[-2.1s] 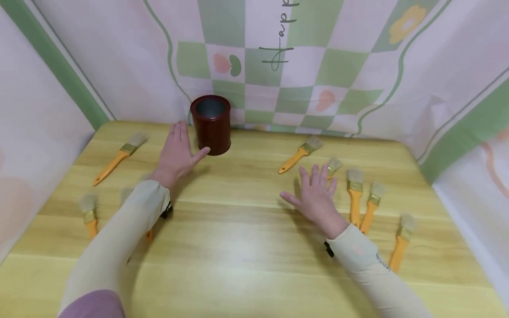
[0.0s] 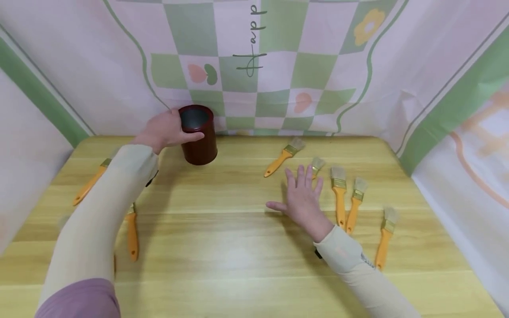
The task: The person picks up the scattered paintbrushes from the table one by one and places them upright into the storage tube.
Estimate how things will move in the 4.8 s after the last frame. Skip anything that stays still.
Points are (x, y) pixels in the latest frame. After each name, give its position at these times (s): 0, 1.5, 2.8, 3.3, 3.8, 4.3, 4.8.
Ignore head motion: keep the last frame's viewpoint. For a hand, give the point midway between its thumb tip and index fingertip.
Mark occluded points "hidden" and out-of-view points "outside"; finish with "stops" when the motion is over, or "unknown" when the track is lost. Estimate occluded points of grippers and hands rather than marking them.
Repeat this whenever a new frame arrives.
dark red cylindrical storage tube: (197, 135) (213, 149) (228, 173) (232, 180) (235, 186) stops
orange-handled paintbrush: (386, 237) (385, 242) (379, 233) (381, 212) (378, 191) (375, 167) (379, 155)
left hand: (201, 127) (215, 140) (231, 162) (236, 169) (237, 177) stops
right hand: (288, 186) (395, 236) (389, 221) (394, 196) unknown

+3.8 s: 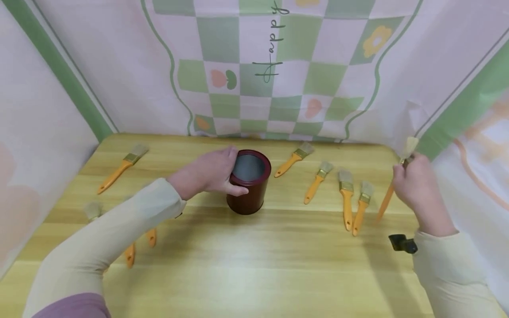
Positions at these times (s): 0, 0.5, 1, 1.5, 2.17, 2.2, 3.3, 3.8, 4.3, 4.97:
dark red cylindrical storage tube: (248, 182) (248, 183) (249, 183) (247, 183) (247, 183) (247, 183) (253, 195) stops
orange-handled paintbrush: (382, 191) (380, 168) (384, 157) (368, 142) (322, 139) (320, 138) (269, 176) (266, 184) (257, 189) (258, 189)
left hand: (251, 173) (252, 174) (253, 175) (252, 174) (253, 174) (253, 175) (258, 185) stops

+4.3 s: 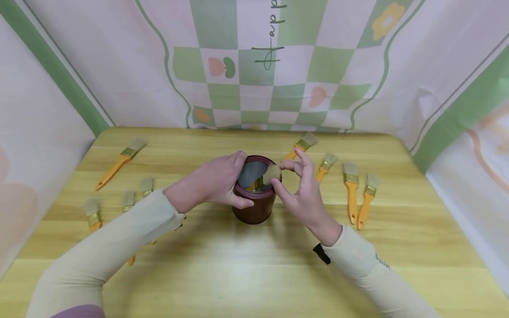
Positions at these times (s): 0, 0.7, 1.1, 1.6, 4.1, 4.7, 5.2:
orange-handled paintbrush: (367, 200) (367, 200) (367, 200) (361, 199) (379, 192) (385, 184) (363, 170)
right hand: (294, 164) (367, 161) (380, 193) (380, 193) (390, 190) (393, 178) (376, 165)

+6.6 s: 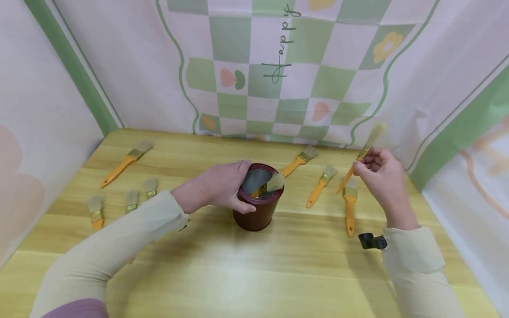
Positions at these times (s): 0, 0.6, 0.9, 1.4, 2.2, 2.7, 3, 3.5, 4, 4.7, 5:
orange-handled paintbrush: (360, 159) (351, 151) (342, 149) (333, 145) (315, 140) (287, 146) (276, 159) (269, 164) (262, 180) stops
right hand: (369, 160) (360, 152) (352, 149) (344, 145) (324, 139) (294, 148) (286, 157) (278, 164) (290, 162) (353, 186) (351, 204)

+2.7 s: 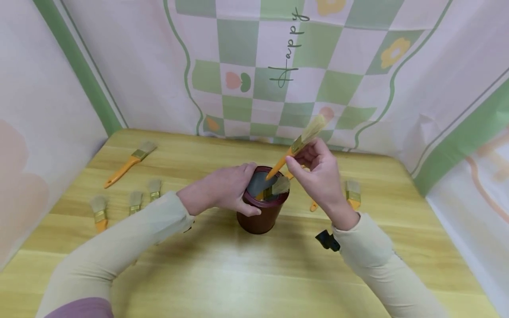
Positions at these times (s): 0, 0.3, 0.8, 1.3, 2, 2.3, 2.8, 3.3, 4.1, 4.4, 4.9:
orange-handled paintbrush: (293, 150) (282, 163) (274, 168) (267, 183) stops
orange-handled paintbrush: (354, 204) (354, 204) (354, 204) (354, 204) (354, 204) (352, 207) (352, 206) (352, 207) (352, 204) (353, 203) (364, 199)
right hand: (301, 153) (292, 161) (284, 168) (296, 166) (358, 190) (355, 208) (356, 206) (361, 207) (360, 204) (361, 203) (372, 196)

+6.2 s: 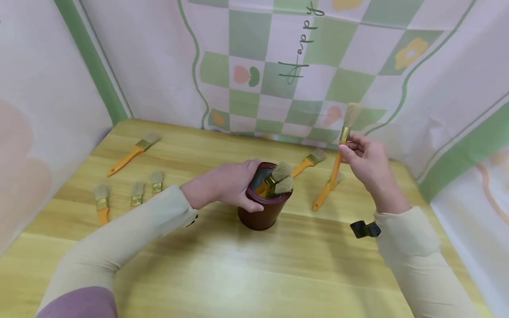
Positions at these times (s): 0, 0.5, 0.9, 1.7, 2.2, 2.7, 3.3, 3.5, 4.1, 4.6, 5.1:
orange-handled paintbrush: (341, 147) (341, 120) (322, 124) (285, 139) (276, 155) (270, 159) (261, 182) stops
right hand: (353, 139) (348, 120) (329, 125) (293, 140) (286, 152) (285, 153) (347, 144) (359, 150) (360, 183) (354, 188) (343, 188)

